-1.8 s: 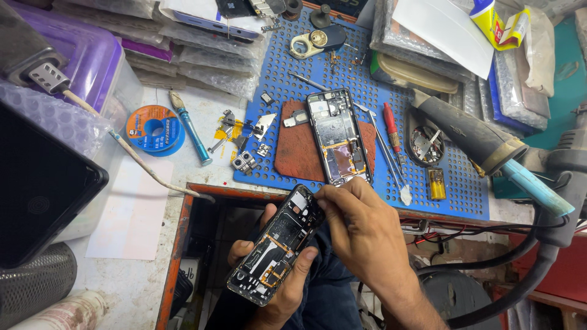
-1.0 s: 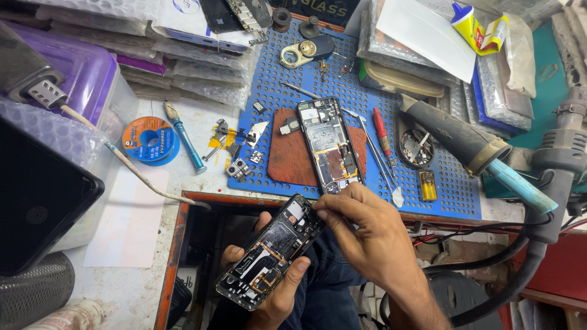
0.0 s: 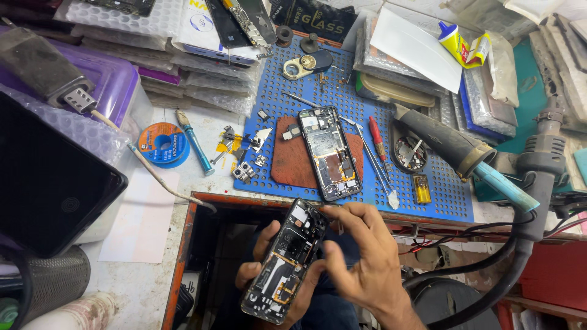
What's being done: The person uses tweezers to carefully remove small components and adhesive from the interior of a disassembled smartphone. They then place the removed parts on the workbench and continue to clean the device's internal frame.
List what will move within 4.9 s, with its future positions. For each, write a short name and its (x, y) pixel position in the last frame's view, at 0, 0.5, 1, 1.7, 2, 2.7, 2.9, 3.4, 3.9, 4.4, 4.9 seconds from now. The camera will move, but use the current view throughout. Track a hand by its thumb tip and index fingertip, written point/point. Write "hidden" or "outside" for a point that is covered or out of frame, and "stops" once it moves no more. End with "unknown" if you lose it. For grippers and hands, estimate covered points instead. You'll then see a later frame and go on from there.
phone frame with white flex cable: (285, 261) (289, 266) (291, 265) (296, 277) (294, 279) (295, 276) (293, 278) (292, 275) (282, 272) (281, 268) (285, 259)
small silver phone component: hidden hidden hidden hidden hidden hidden hidden hidden (342, 221) (352, 224) (357, 227)
left hand: (313, 275)/(280, 236) (319, 279)/(279, 261) (328, 271)/(278, 264) (338, 267)/(290, 278) (338, 267)/(284, 277) (338, 264)/(283, 272) (335, 267)/(278, 269) (334, 267)/(280, 268) (329, 270)/(264, 253) (328, 269)/(273, 247) (328, 263)/(312, 238)
right hand: (328, 241)/(330, 209) (315, 234)/(322, 212) (317, 226)/(321, 211) (319, 224)/(323, 217) (319, 225)/(323, 218) (320, 222)/(325, 215) (321, 221)/(325, 212) (321, 224)/(325, 217) (349, 228)/(353, 218) (359, 232)/(363, 222) (364, 237)/(367, 228)

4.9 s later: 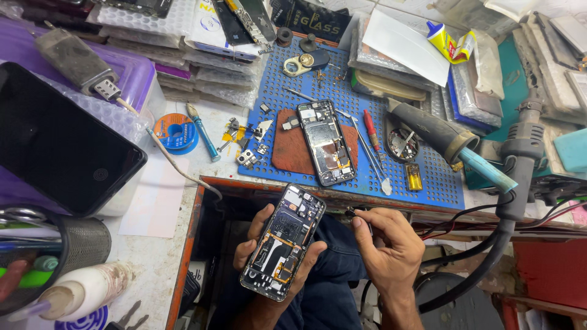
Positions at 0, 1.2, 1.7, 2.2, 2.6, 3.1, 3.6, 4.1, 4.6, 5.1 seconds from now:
phone frame with white flex cable: (283, 242) (372, 86) (382, 38) (378, 37) (382, 35) (386, 41) stops
phone frame with copper-colored battery bay: (327, 143) (327, 143) (327, 143) (327, 143) (327, 143) (327, 143) (326, 141) (322, 163) (318, 189) (322, 201)
small silver phone component: (350, 211) (365, 230) (362, 231) (358, 228) (358, 223) (367, 214) (373, 202) (381, 190) (360, 132) (346, 137)
left hand: (324, 247)/(308, 222) (365, 98)/(359, 67) (374, 22)/(352, 11) outside/(355, 8) outside/(343, 17) (391, 6)/(360, 25) (347, 195)/(345, 174) (331, 212)/(330, 199) (321, 237)/(317, 226) (329, 246)/(317, 231)
right hand: (357, 220)/(359, 211) (371, 240)/(373, 232) (370, 240)/(372, 232) (366, 236)/(367, 229) (365, 233)/(367, 225) (374, 223)/(376, 213) (380, 212)/(382, 204) (385, 200)/(389, 191) (364, 141)/(368, 137) (354, 137)/(358, 127)

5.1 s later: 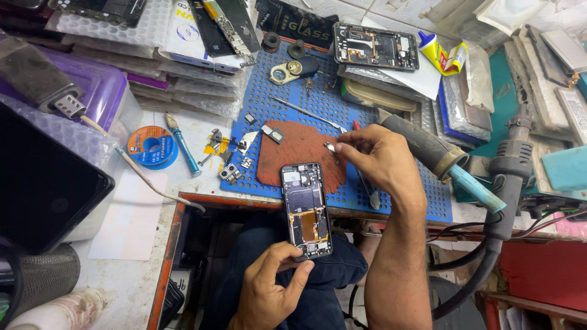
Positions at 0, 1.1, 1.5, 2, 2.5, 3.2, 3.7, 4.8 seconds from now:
left hand: (310, 263)/(298, 248) (302, 251)/(292, 222) stops
right hand: (339, 147)/(344, 136) (338, 166)/(342, 159) (309, 180)/(312, 172) (297, 178)/(298, 167) (294, 186)/(297, 173) (295, 178)/(299, 161) (296, 183)/(294, 170) (296, 187)/(294, 176)

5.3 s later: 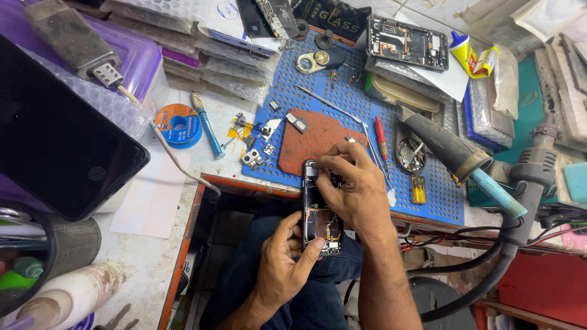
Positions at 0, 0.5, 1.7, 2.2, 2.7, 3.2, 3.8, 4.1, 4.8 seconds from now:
phone frame with copper-colored battery bay: (322, 208) (322, 208) (323, 209) (324, 225) (319, 229) stops
left hand: (321, 241)/(310, 213) (321, 241)/(310, 213) (322, 242)/(311, 214) (322, 239)/(293, 201) (323, 192)/(320, 185) (325, 188)/(322, 185) (325, 188)/(322, 188) (327, 187)/(323, 186) (323, 191)/(322, 185)
right hand: (321, 173)/(319, 164) (328, 172)/(328, 159) (365, 191)/(371, 176) (332, 247)/(341, 217) (327, 253)/(340, 223) stops

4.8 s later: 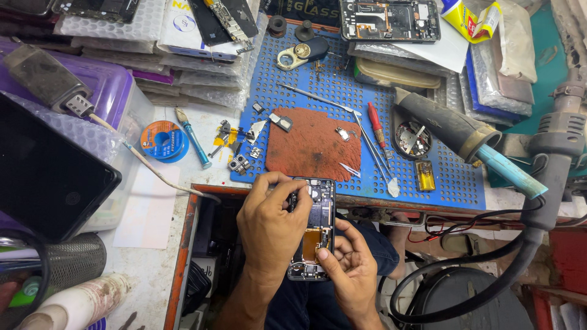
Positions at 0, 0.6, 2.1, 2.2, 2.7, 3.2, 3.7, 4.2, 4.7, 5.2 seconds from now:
left hand: (304, 189)/(302, 183) (307, 182)/(302, 183) (306, 206)/(293, 175) (305, 207)/(295, 182) (302, 212)/(302, 187) (306, 195)/(299, 189) (305, 190)/(299, 183) (298, 200)/(299, 185) (314, 216)/(292, 179) (311, 216)/(292, 179)
right hand: (323, 252)/(333, 221) (323, 251)/(335, 218) (333, 255)/(336, 224) (332, 256)/(336, 224) (329, 257)/(336, 225) (330, 257)/(336, 224) (330, 256)/(336, 223) (331, 256)/(337, 224) (343, 257)/(356, 224) (362, 138)/(363, 123)

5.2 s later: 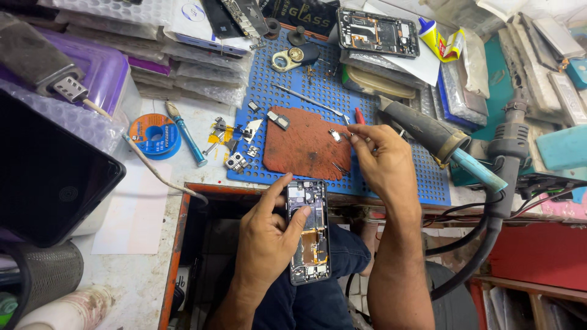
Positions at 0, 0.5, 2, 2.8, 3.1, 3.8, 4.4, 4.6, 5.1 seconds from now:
small silver phone component: (336, 136) (329, 136) (304, 184) stops
right hand: (353, 136)/(353, 123) (335, 138)/(339, 131) (314, 191)/(317, 178) (314, 194)/(311, 185) stops

